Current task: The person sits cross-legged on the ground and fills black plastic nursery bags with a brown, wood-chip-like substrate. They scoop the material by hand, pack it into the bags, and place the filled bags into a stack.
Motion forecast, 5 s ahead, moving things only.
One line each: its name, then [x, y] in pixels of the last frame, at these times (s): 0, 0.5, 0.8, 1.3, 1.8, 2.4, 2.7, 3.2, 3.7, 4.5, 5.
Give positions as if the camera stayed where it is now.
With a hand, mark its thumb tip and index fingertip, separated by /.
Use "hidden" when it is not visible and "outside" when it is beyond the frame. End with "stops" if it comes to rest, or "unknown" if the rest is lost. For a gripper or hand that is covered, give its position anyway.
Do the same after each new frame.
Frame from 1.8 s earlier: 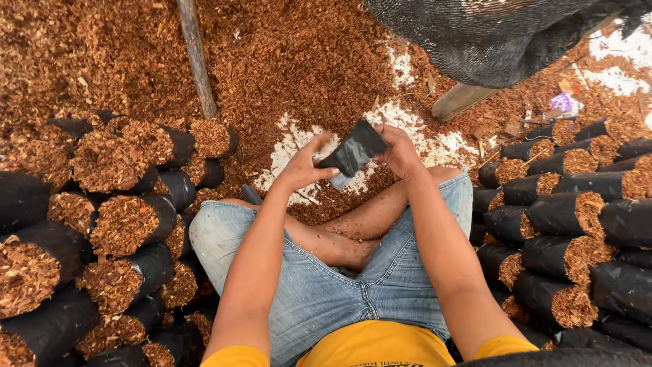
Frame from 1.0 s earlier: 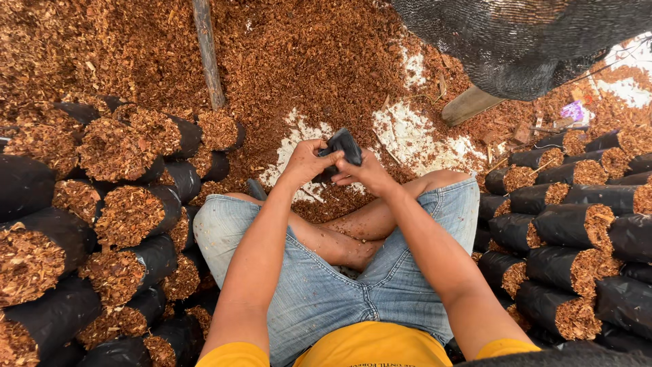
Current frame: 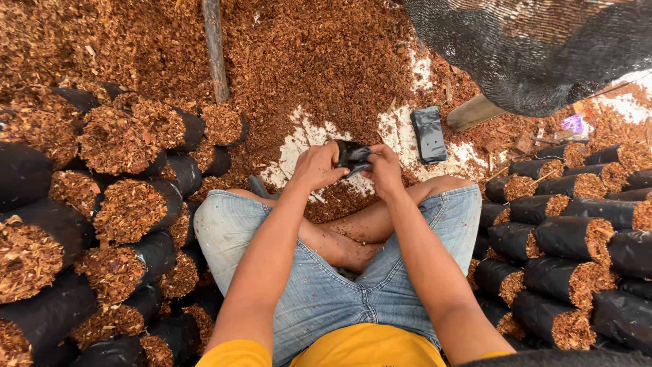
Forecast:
black plastic nursery bag: [352, 157] [335, 153] [326, 149] [321, 133] [336, 150] [333, 154] [330, 150] [330, 145] [321, 146] [328, 155] [325, 152]
left hand: [346, 168]/[337, 164] [326, 161]/[337, 154] [325, 152]/[318, 165] [309, 143]/[311, 129] [317, 147]/[323, 139] [326, 156]/[326, 143] [322, 162]/[322, 138] [323, 158]/[327, 138] [320, 162]/[315, 141] [317, 156]/[315, 148] [314, 144]/[310, 141]
right hand: [367, 156]/[368, 150] [337, 164]/[338, 169] [331, 164]/[332, 168] [329, 118]/[326, 114] [321, 58]/[323, 27] [353, 83]/[336, 95] [348, 112]/[340, 114] [356, 105]/[351, 99] [323, 71]/[317, 48] [366, 87]/[345, 98] [330, 150]/[327, 141]

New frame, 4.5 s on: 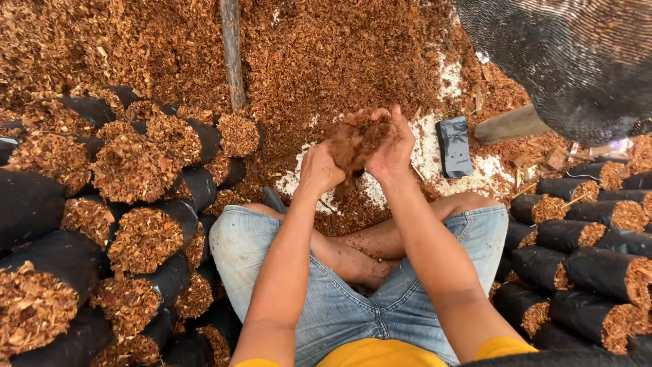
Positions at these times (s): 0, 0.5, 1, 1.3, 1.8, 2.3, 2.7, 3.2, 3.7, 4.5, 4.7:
left hand: [338, 170]/[336, 160] [336, 159]/[331, 155] [337, 155]/[325, 153] [330, 175]/[327, 158] [336, 165]/[334, 170] [340, 167]/[336, 176] [346, 171]/[337, 149] [339, 168]/[331, 158] [339, 173]/[334, 150] [329, 177]/[323, 160] [356, 177]/[337, 160]
right hand: [396, 103]/[373, 114] [353, 165]/[349, 155] [362, 161]/[380, 130] [311, 92]/[325, 61] [361, 123]/[366, 120] [350, 149]/[348, 132] [370, 130]/[377, 97] [379, 161]/[375, 125] [370, 185]/[371, 169] [370, 175]/[361, 136] [364, 206]/[364, 177]

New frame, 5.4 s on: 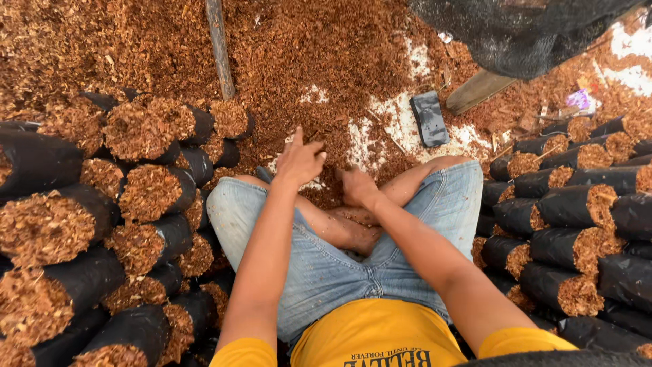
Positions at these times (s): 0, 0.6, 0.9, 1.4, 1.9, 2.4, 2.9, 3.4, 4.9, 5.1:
black plastic nursery bag: [330, 159] [327, 155] [333, 152] [332, 148] [332, 148] [327, 152] [373, 166] [553, 366] hidden hidden
left hand: [324, 153]/[323, 143] [309, 134]/[304, 131] [324, 161]/[317, 138] [321, 151]/[314, 131] [324, 154]/[328, 147] [315, 129]/[304, 132] [319, 144]/[324, 145] [319, 153]/[317, 155] [332, 159]/[327, 149] [329, 151]/[325, 148]
right hand: [342, 200]/[342, 182] [350, 153]/[351, 141] [340, 197]/[338, 188] [334, 153]/[346, 141] [346, 137]/[329, 119] [345, 130]/[353, 114] [383, 163]/[384, 158] outside/[537, 333] [604, 273]/[626, 234] [490, 167]/[495, 149]

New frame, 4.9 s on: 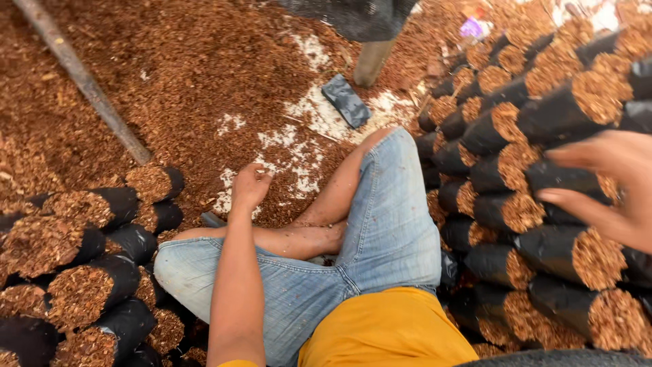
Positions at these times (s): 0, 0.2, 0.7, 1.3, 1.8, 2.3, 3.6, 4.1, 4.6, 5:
stack of flat black plastic bags: [345, 101] [345, 101] [304, 92] [254, 11] [222, 7] [201, 77] [281, 173] [282, 180] [276, 181] [282, 181]
left hand: [270, 176]/[263, 168] [262, 171]/[259, 168] [267, 168]/[264, 163] [267, 166]/[265, 162] [279, 169]/[274, 165] [275, 173]/[272, 169] [278, 167]/[271, 169] [289, 188]/[276, 186] [277, 191]/[275, 185] [276, 184]/[268, 198]
right hand: [511, 191]/[514, 151] [401, 130]/[400, 110] [307, 100]/[316, 88] [263, 25]/[256, 14] [223, 5]/[218, 9] [214, 55]/[197, 62] [274, 164]/[279, 146] [287, 197]/[268, 176] [282, 204]/[268, 179] [283, 198]/[268, 180]

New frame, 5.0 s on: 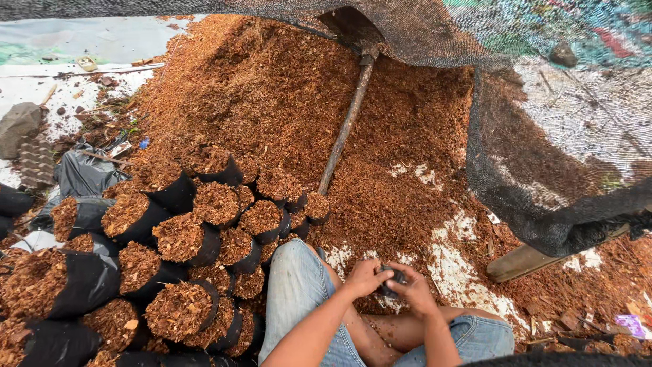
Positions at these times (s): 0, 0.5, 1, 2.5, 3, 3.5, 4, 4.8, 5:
stack of flat black plastic bags: [390, 279] [456, 268] stops
black plastic nursery bag: hidden [375, 239] [387, 267] [392, 266] [387, 262] [387, 269] [383, 264] stops
left hand: [390, 274]/[377, 277] [362, 246]/[368, 236] [378, 266]/[384, 263] [381, 262]/[389, 255] [374, 260]/[380, 261] [372, 267]/[377, 250] [377, 274]/[386, 254] [371, 262]/[372, 253] [371, 263]/[372, 261]
right hand: [387, 286]/[388, 267] [471, 282]/[486, 273] [382, 276]/[384, 281] [376, 229]/[385, 194] [413, 232]/[417, 230] [420, 247]/[417, 245] [380, 280]/[375, 279] [384, 230]/[390, 230] [386, 241]/[387, 240]

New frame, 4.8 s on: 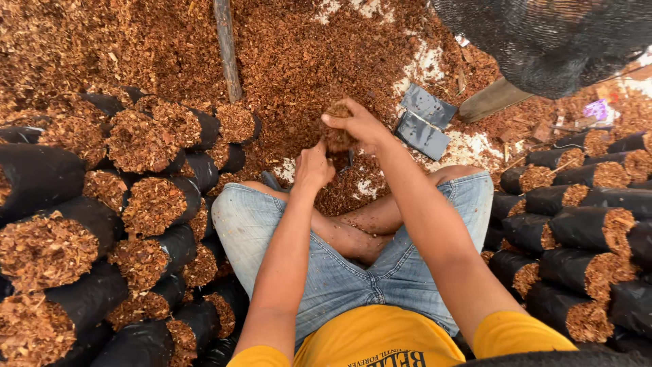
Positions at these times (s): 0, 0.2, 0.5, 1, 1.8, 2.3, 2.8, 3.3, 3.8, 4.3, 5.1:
left hand: [325, 163]/[323, 148] [326, 162]/[327, 157] [324, 151]/[316, 134] [327, 157]/[322, 168] [332, 168]/[331, 153] [338, 154]/[342, 141] [336, 146]/[338, 137] [333, 163]/[328, 147] [335, 156]/[332, 142] [332, 155]/[337, 141] [330, 167]/[328, 147]
right hand: [327, 118]/[335, 110] [334, 136]/[336, 130] [342, 151]/[343, 131] [314, 126]/[309, 92] [342, 152]/[337, 143] [361, 166]/[353, 145] [353, 160]/[350, 137] [337, 128]/[308, 131] [343, 153]/[336, 138] [350, 164]/[347, 147] [363, 158]/[363, 150]

